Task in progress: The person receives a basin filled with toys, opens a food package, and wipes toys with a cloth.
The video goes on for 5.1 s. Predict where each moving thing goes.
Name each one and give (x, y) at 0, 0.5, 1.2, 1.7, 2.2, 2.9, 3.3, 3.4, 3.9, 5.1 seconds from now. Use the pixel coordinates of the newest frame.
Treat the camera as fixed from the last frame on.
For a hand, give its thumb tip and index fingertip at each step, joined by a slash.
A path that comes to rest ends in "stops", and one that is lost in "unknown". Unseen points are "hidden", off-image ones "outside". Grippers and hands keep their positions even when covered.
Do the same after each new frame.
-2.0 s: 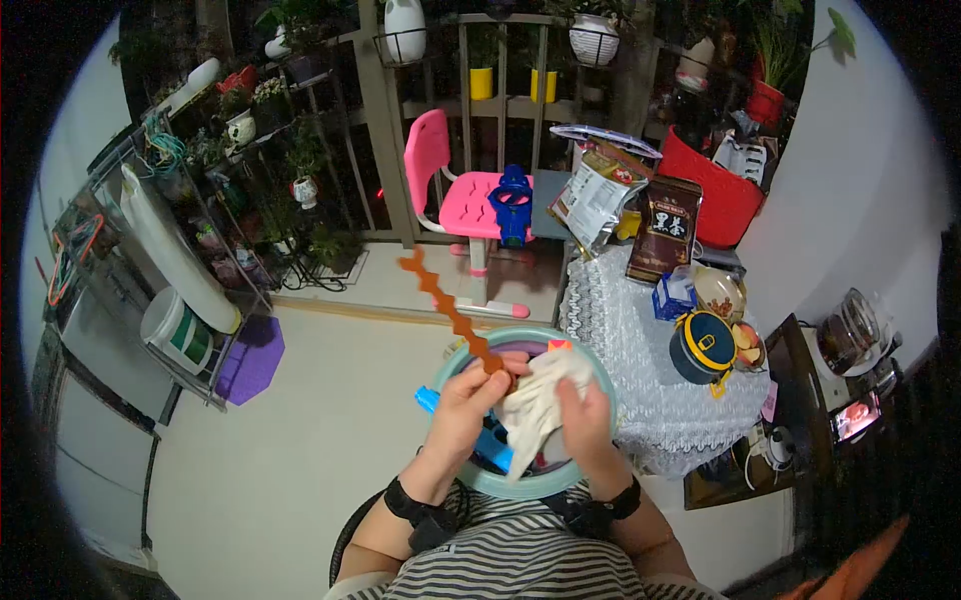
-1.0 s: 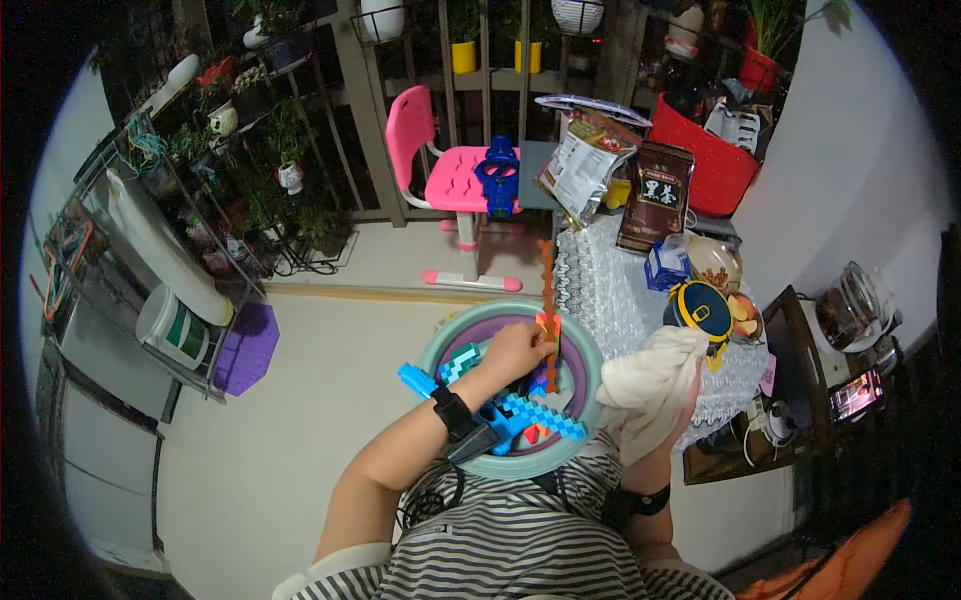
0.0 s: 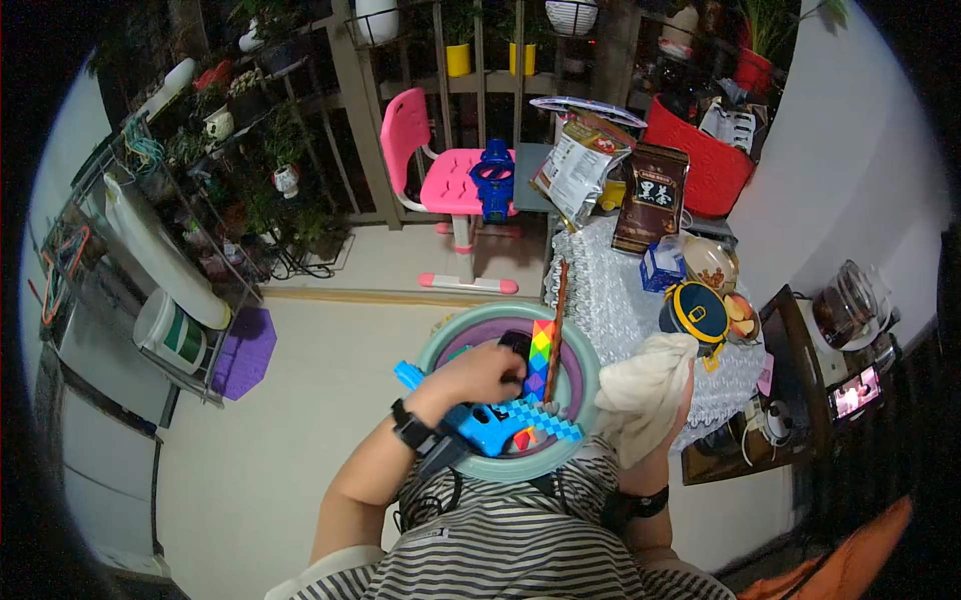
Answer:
white cloth: (644, 390) (635, 388) (574, 352) (579, 341) (595, 333) (552, 309) (538, 364) (508, 399) (590, 363) (571, 390)
light blue pixel toy sword: (518, 411) (498, 395) (559, 355) (552, 382) (574, 349) (518, 315) (403, 289) (409, 300) (416, 288) (482, 354)
light blue toy pistol: (466, 415) (466, 415) (466, 415) (466, 415) (466, 415) (466, 415) (466, 415) (466, 415) (466, 415) (564, 376)
left hand: (517, 390)/(520, 374) (487, 403)/(493, 383) (543, 405)/(537, 362) (546, 416)/(547, 369) (553, 443)/(546, 365) (504, 371)/(526, 353) (404, 324)/(438, 294) (404, 324)/(433, 297) (414, 343)/(421, 304) (478, 420)/(462, 382)
right hand: (695, 366)/(665, 343) (686, 360)/(652, 342) (567, 335)/(588, 309) (583, 319)/(588, 302) (654, 296)/(623, 283) (529, 335)/(532, 309) (542, 369)/(535, 347) (491, 423)/(497, 376) (559, 360)/(577, 334) (581, 357)/(577, 336)

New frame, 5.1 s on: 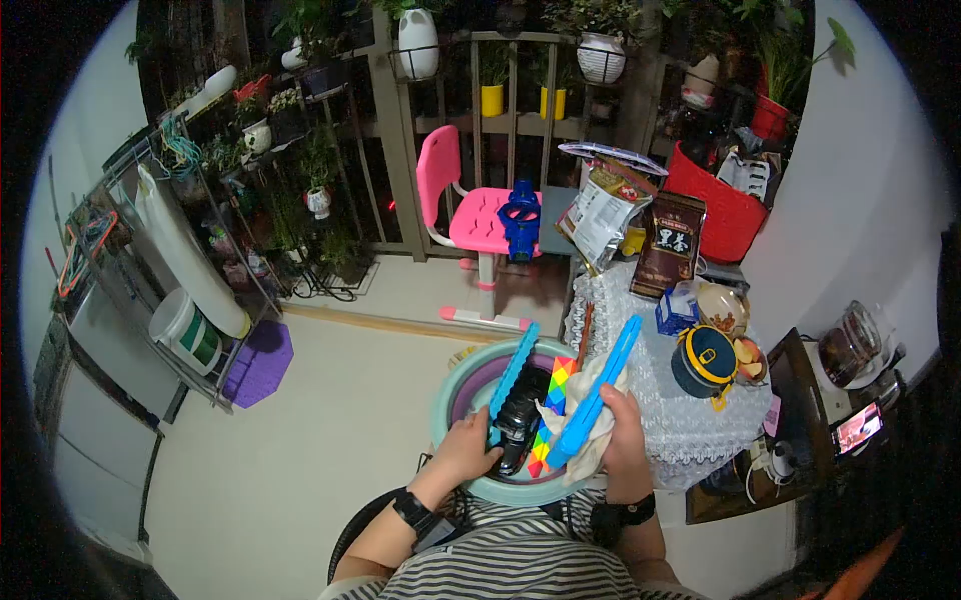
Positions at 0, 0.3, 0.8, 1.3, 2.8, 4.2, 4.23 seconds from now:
white cloth: (589, 420) (582, 412) (530, 394) (514, 428) (496, 435) (587, 369) (587, 374)
light blue toy pistol: (595, 394) (577, 384) (542, 418) (555, 402) (549, 404) (516, 400) (513, 396)
left hand: (497, 446)/(483, 410) (526, 447)/(513, 385) (538, 463)/(544, 426) (530, 460)/(535, 433) (522, 455)/(527, 429) (503, 452)/(511, 419) (502, 450)/(511, 418)
right hand: (599, 390)/(596, 371) (568, 392)/(577, 366) (530, 427)/(533, 395) (496, 456)/(511, 425) (480, 456)/(493, 433) (608, 328)/(597, 321) (621, 323)/(605, 316)

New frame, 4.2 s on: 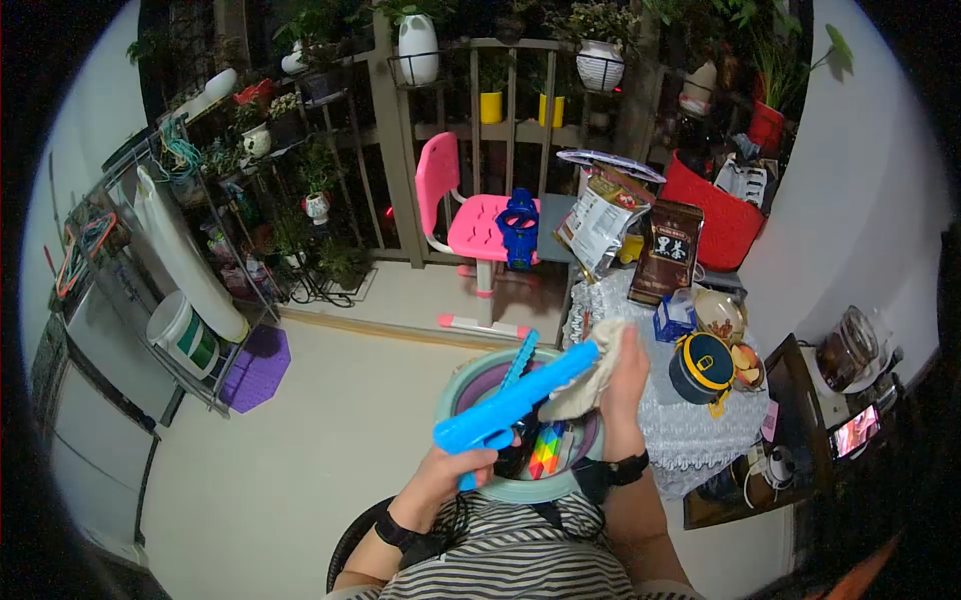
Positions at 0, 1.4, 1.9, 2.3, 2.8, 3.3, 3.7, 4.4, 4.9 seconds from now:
white cloth: (586, 381) (645, 418) (617, 397) (607, 399) (606, 415) (609, 419) (600, 426) (661, 308) (609, 343)
light blue toy pistol: (512, 403) (529, 406) (547, 415) stops
dark blue toy weapon with ring: (520, 223) (520, 223) (520, 223) (520, 223) (522, 215) (520, 216) (481, 200) (586, 335) (540, 358)
left hand: (502, 457)/(510, 425) (533, 454)/(528, 401) (537, 398)/(531, 371) (503, 264)/(496, 274) (510, 249)/(506, 267) (507, 251)/(511, 256) (457, 246)/(465, 251) (501, 479)/(498, 428) (515, 479)/(511, 426)
right hand: (620, 331)/(604, 324) (664, 400)/(656, 380) (624, 373)/(618, 361) (613, 379)/(610, 371) (615, 399)/(616, 401) (615, 408)/(622, 407) (619, 411)/(623, 406) (651, 320)/(650, 296) (586, 359)/(595, 336)

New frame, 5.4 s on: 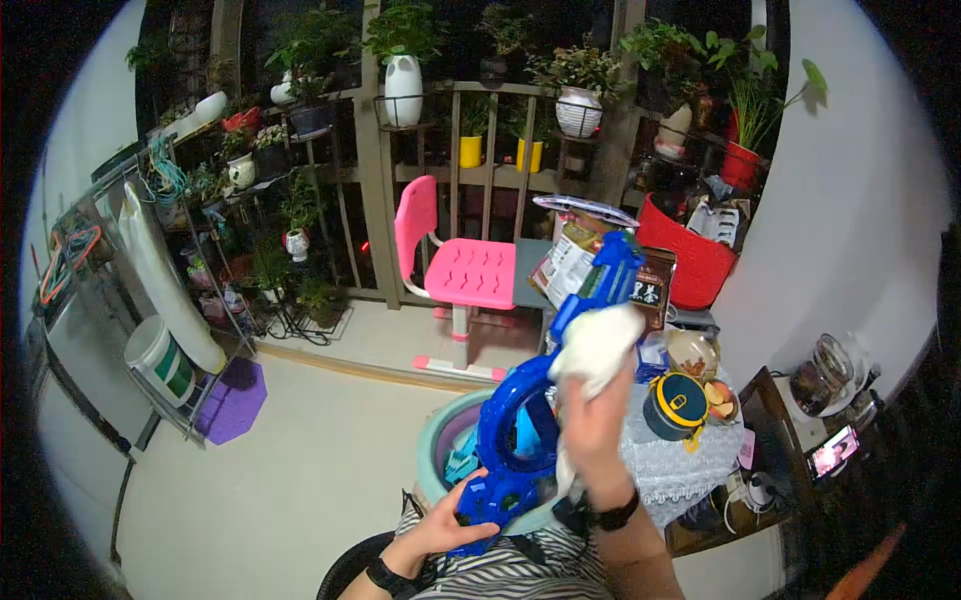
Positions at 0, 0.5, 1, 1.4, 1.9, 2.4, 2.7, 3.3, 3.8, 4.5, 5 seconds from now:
white cloth: (596, 349) (566, 416) (569, 452) (561, 470) (616, 322) (483, 458) (473, 449) (523, 476) (554, 418) (546, 405) (559, 424)
dark blue toy weapon with ring: (533, 415) (548, 402) (533, 423) (538, 469) (529, 458) (482, 419) (456, 409) (426, 398) (486, 442) (478, 442) (486, 448)
left hand: (497, 530)/(486, 472) (492, 525)/(487, 476) (442, 485)/(471, 461) (474, 547)/(492, 489) (495, 533)/(500, 481) (468, 506)/(459, 467) (457, 490)/(450, 450) (435, 484)/(415, 431) (469, 520)/(471, 475) (465, 494)/(467, 472) (473, 498)/(473, 476)
right hand: (573, 375)/(604, 336) (515, 462)/(548, 409) (604, 403)/(596, 389) (608, 435)/(590, 405) (605, 355)/(615, 327) (468, 499)/(457, 474) (452, 491)/(447, 471) (546, 450)/(533, 438) (538, 424)/(548, 391) (563, 406)/(544, 387) (558, 447)/(559, 423)

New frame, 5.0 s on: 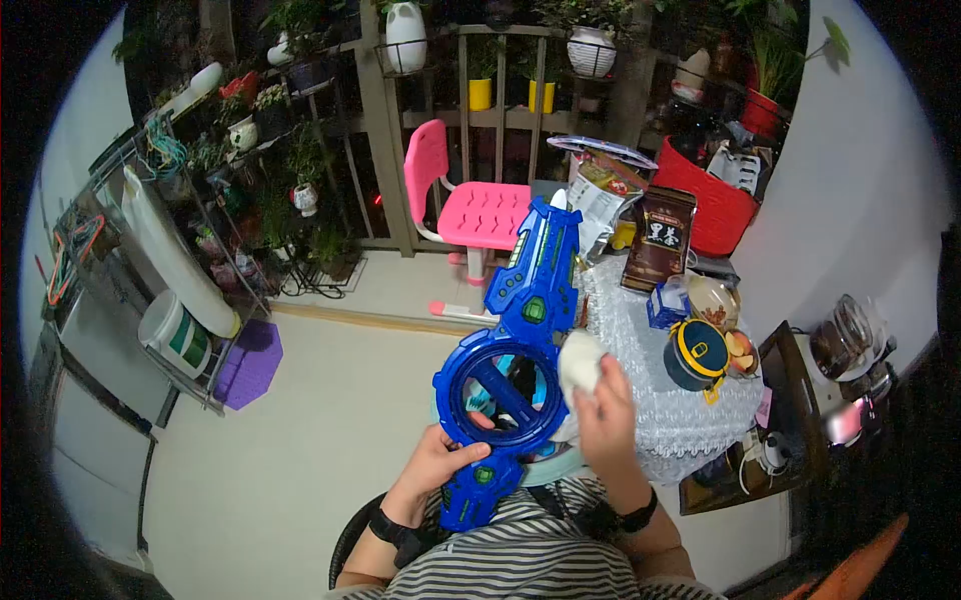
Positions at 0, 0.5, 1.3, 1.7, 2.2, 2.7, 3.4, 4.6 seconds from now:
white cloth: (580, 367) (580, 246) (539, 345) (580, 307) (611, 219) (645, 298) (645, 275) (622, 320)
dark blue toy weapon with ring: (502, 393) (519, 408) (518, 392) (509, 400) (521, 415) (521, 414) (505, 405) (475, 417)
left hand: (489, 448)/(489, 425) (499, 469)/(500, 443) (501, 464)/(496, 441) (494, 457)/(489, 432) (498, 472)/(498, 446) (492, 468)/(491, 442) (471, 460)/(468, 430) (442, 457)/(433, 429)
right hand: (578, 392)/(579, 366) (560, 326)/(566, 287) (489, 409)/(471, 384) (635, 253)/(614, 239) (623, 190)/(598, 193) (671, 215)/(661, 206) (617, 294)/(659, 224) (583, 329)/(619, 266)

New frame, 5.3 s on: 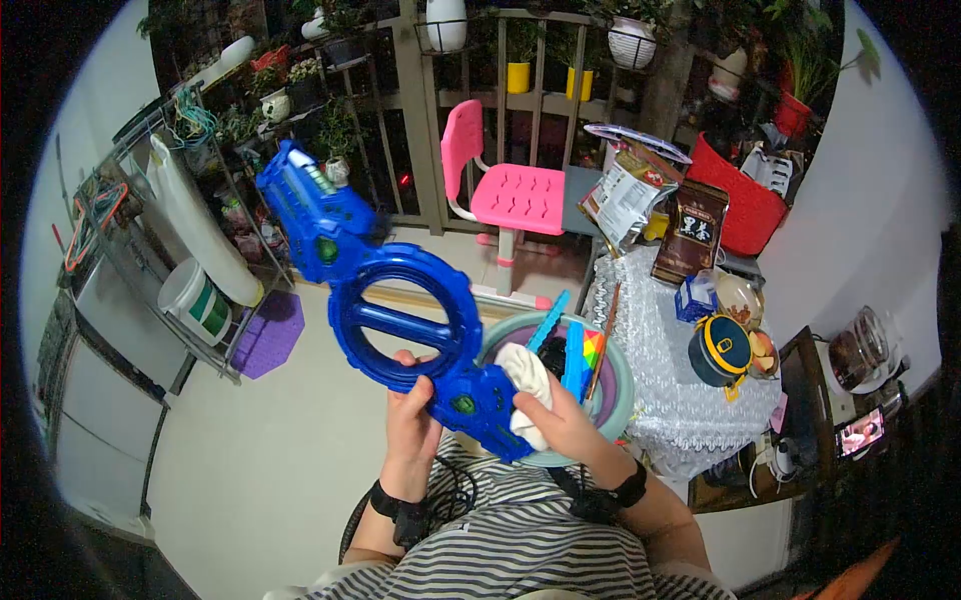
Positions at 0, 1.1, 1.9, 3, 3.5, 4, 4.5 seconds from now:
white cloth: (524, 387) (543, 410) (519, 355) (591, 319) (573, 399) (585, 411) (585, 411)
dark blue toy weapon with ring: (404, 319) (376, 325) (498, 362) (531, 394) (503, 388) (503, 385) (488, 378)
left hand: (419, 378)/(412, 356) (406, 365)/(401, 350) (510, 430)/(494, 370) (527, 453)/(521, 445) (510, 442)/(528, 402) (505, 445)/(524, 412) (494, 438)/(512, 405)
right hand: (515, 395)/(513, 359) (527, 422)/(531, 377) (482, 398)/(469, 332) (578, 298)/(583, 267) (582, 357)/(547, 356) (780, 364)/(776, 369) (772, 371)/(768, 374)

